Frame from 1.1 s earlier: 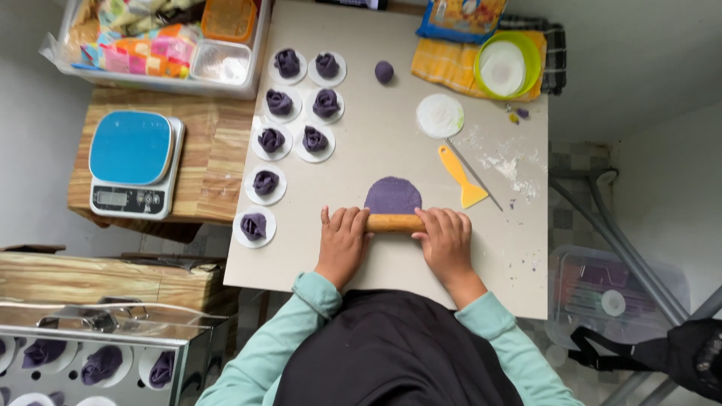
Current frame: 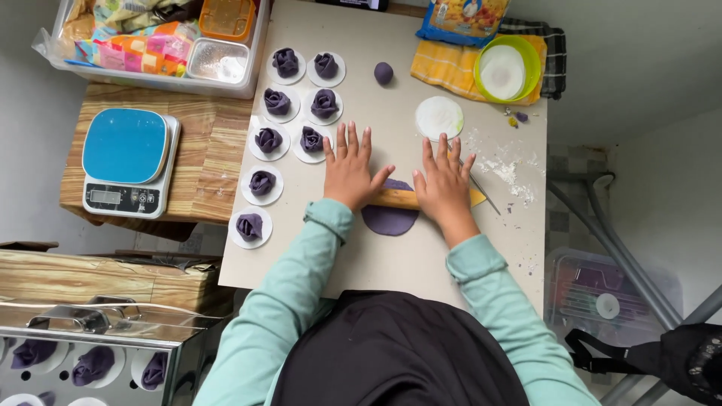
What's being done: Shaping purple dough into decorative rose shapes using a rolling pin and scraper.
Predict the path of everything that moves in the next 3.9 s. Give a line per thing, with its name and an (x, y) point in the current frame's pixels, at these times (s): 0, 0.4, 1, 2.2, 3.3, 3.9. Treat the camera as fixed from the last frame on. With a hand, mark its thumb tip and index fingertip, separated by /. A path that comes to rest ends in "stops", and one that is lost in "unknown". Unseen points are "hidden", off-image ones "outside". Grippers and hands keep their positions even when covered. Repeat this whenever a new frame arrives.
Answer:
wooden rolling pin: (397, 200) (395, 210) (392, 233) (479, 203) (490, 130) (483, 129)
left hand: (395, 167)/(368, 130) (390, 192)/(370, 155) (385, 241)/(366, 203) (420, 228)/(412, 190) (396, 191)/(394, 187) (398, 192)/(396, 194)
right hand: (415, 173)/(426, 142) (408, 196)/(420, 169) (406, 247)/(420, 214) (487, 239)/(485, 226) (499, 160)/(516, 139) (431, 179)/(442, 159)

